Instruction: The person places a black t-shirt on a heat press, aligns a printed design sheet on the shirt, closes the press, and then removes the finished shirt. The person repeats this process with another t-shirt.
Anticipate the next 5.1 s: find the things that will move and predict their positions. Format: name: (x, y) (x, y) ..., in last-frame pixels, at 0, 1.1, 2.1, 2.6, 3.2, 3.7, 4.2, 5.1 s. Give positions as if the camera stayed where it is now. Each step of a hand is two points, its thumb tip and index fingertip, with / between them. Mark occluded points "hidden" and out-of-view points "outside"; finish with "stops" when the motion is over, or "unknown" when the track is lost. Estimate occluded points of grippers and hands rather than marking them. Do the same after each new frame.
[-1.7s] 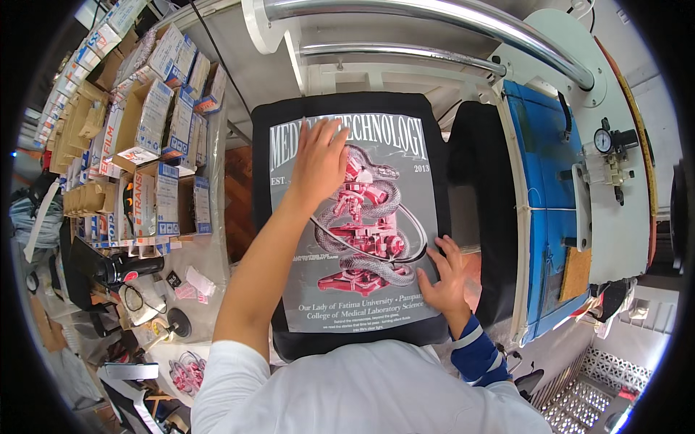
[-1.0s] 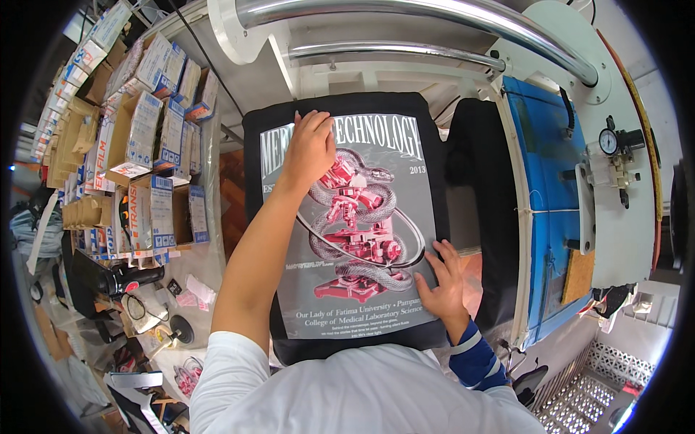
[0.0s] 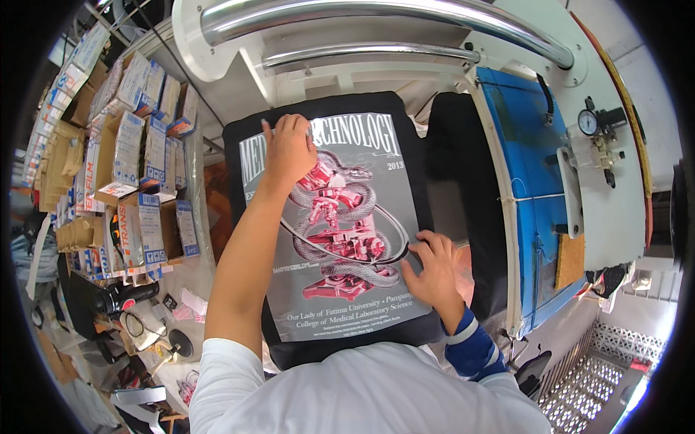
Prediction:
black t-shirt: (331, 226) (335, 225) (336, 230) (343, 277) (342, 279) (341, 261) stops
printed design transfer sheet: (332, 226) (336, 219) (336, 219) (340, 254) (341, 277) (343, 282) (340, 298) (284, 371)
blue and white sliding heat press head: (559, 184) (559, 184) (559, 184) (559, 184) (559, 184) (559, 184) (550, 183) (427, 305)
left hand: (305, 139)/(306, 127) (215, 165)/(213, 154) (233, 252)/(244, 246) (272, 312)/(269, 304) (284, 308)/(276, 301) (285, 308)/(277, 304) (286, 307)/(276, 299) (233, 313)/(232, 309)
right hand: (409, 262)/(415, 251) (431, 119)/(429, 119) (436, 224)/(433, 221) (425, 283)/(429, 274) (417, 281)/(421, 274) (485, 275)/(491, 268) (589, 229)/(588, 229) (424, 351)/(518, 364)

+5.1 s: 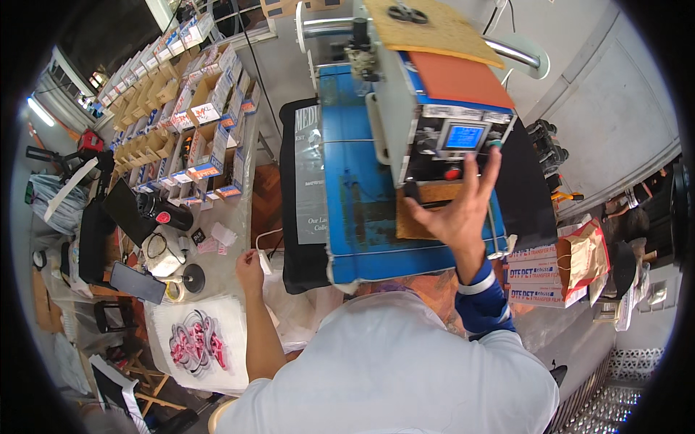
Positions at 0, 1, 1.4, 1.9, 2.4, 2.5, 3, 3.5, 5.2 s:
blue and white sliding heat press head: (407, 152) (371, 145) (393, 129) stops
black t-shirt with pink print: (529, 190) (529, 190) (529, 190) (539, 185) (513, 166) (556, 183) (594, 297) (588, 278) (472, 174)
left hand: (255, 253)/(254, 252) (422, 333)/(423, 329) (464, 253)/(471, 250) (481, 174)/(492, 177) (539, 127)/(528, 125) (574, 201)/(574, 186) (599, 282)/(607, 273) (564, 281)/(564, 252) (404, 88)/(401, 90)
right hand: (412, 197)/(468, 151) (369, 234)/(381, 195) (484, 273)/(481, 268) (543, 209)/(545, 194) (593, 188)/(579, 181) (611, 170)/(590, 166) (642, 294)/(639, 284) (628, 280)/(624, 273) (509, 103)/(507, 102)

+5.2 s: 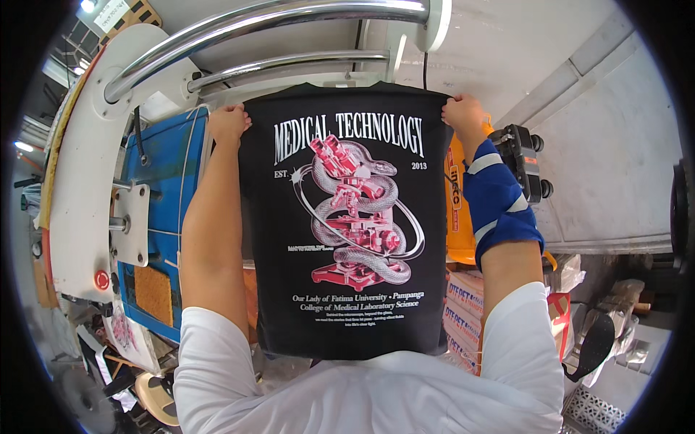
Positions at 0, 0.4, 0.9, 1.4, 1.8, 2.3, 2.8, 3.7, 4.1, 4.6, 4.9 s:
blue and white sliding heat press head: (128, 206) (128, 206) (128, 206) (128, 206) (128, 206) (128, 206) (128, 206) (131, 233) (162, 269) (250, 255) (286, 241)
black t-shirt with pink print: (350, 217) (354, 233) (355, 239) (355, 250) (347, 249) (346, 233) (356, 246) (350, 305) stops
left hand: (242, 105)/(242, 108) (338, 126)/(338, 111) (266, 292)/(258, 279) (251, 303)/(255, 305) (283, 309)/(273, 291) (263, 325)/(251, 309) (261, 343)/(255, 328) (123, 268)/(106, 253) (179, 306)/(140, 290) (179, 367)/(173, 360) (196, 371)/(197, 367)
right hand: (451, 100)/(449, 99) (367, 131)/(378, 112) (448, 280)/(444, 271) (464, 307)/(459, 312) (362, 189)/(373, 166) (340, 125)/(355, 109) (435, 205)/(454, 190) (361, 367)/(366, 358) (350, 381)/(350, 377) (260, 320)/(379, 303) (372, 298)/(435, 276)

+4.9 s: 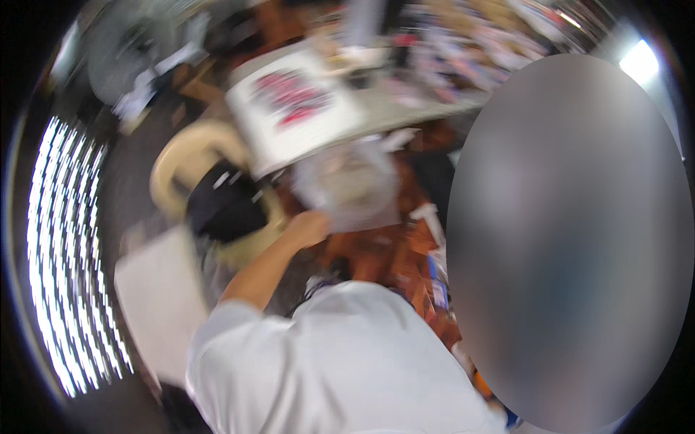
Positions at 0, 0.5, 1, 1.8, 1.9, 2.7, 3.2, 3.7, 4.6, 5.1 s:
black t-shirt: (486, 182) (486, 182) (464, 188) (549, 157) (495, 121) (151, 307) (169, 315) stops
printed design transfer sheet: (512, 186) (512, 186) (508, 187) hidden hidden (129, 321) (150, 311) stops
blue and white sliding heat press head: (573, 313) (574, 329) stops
plain black t-shirt: hidden hidden hidden hidden hidden (215, 215) (215, 215) (213, 202) (284, 235) (355, 344)
left hand: (328, 231)/(327, 228) (396, 174)/(401, 185) (403, 140)/(398, 143) (367, 122)/(388, 119) (229, 146)/(246, 132) (193, 390)/(190, 394) (234, 325)/(221, 329) (217, 227)/(215, 235) (295, 278)/(300, 283) (348, 323)/(349, 316)
right hand: (583, 356)/(588, 364) (582, 386)/(584, 391) (472, 288)/(468, 285) (658, 215)/(653, 200) (651, 113)/(637, 98) (190, 250)/(187, 242) (393, 249)/(394, 248) (398, 264)/(397, 266) (356, 230)/(345, 222) (367, 336)/(370, 325)

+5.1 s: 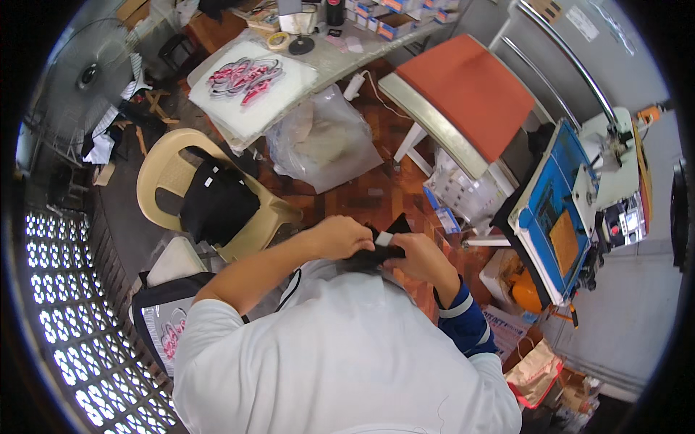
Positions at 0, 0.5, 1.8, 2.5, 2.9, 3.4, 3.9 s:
plain black t-shirt: (378, 244) (394, 233) (394, 222) (396, 130) (435, 113) (460, 92) (456, 80)
translucent plastic bag: (320, 141) (320, 141) (335, 153) (334, 111) stops
left hand: (366, 253)/(365, 248) (360, 246)/(367, 233) (330, 177)/(329, 181) (344, 168)/(348, 166) (377, 140)/(383, 136) (363, 75)/(367, 65) (363, 75)/(369, 70)
right hand: (390, 261)/(389, 249) (414, 256)/(430, 257) (425, 283)/(430, 283) (402, 212)/(410, 209) (470, 199)/(479, 203) (502, 227)/(509, 224) (487, 223)/(487, 215)

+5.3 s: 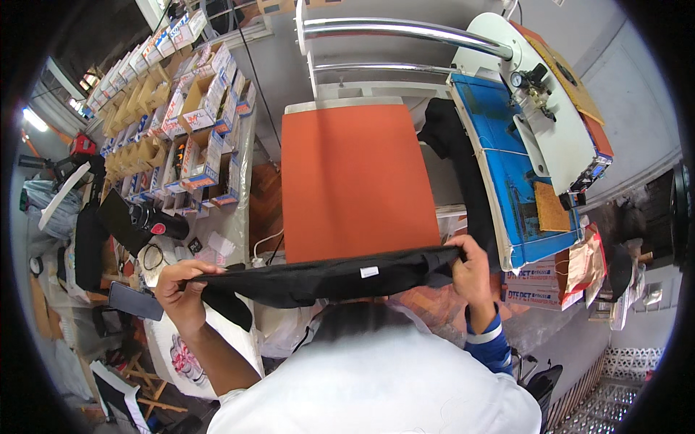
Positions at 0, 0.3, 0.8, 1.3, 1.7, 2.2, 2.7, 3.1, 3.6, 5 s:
plain black t-shirt: (331, 279) (356, 270) (361, 264) (354, 190) (353, 196) (356, 187) (354, 193) (358, 200) (363, 204) outside
left hand: (195, 283)/(187, 273) (213, 263)/(201, 257) (232, 273)/(226, 268) (248, 137)/(243, 141) (259, 126)/(260, 129) (305, 115)/(303, 106) (327, 175)/(323, 154) (270, 257)/(281, 258) (260, 262)/(261, 259) unknown
right hand: (449, 260)/(449, 252) (496, 231)/(492, 221) (487, 233)/(485, 228) (447, 114)/(454, 119) (427, 111)/(428, 115) (381, 109)/(388, 103) (374, 167)/(380, 144) (441, 230)/(429, 237) (453, 237)/(449, 241) unknown

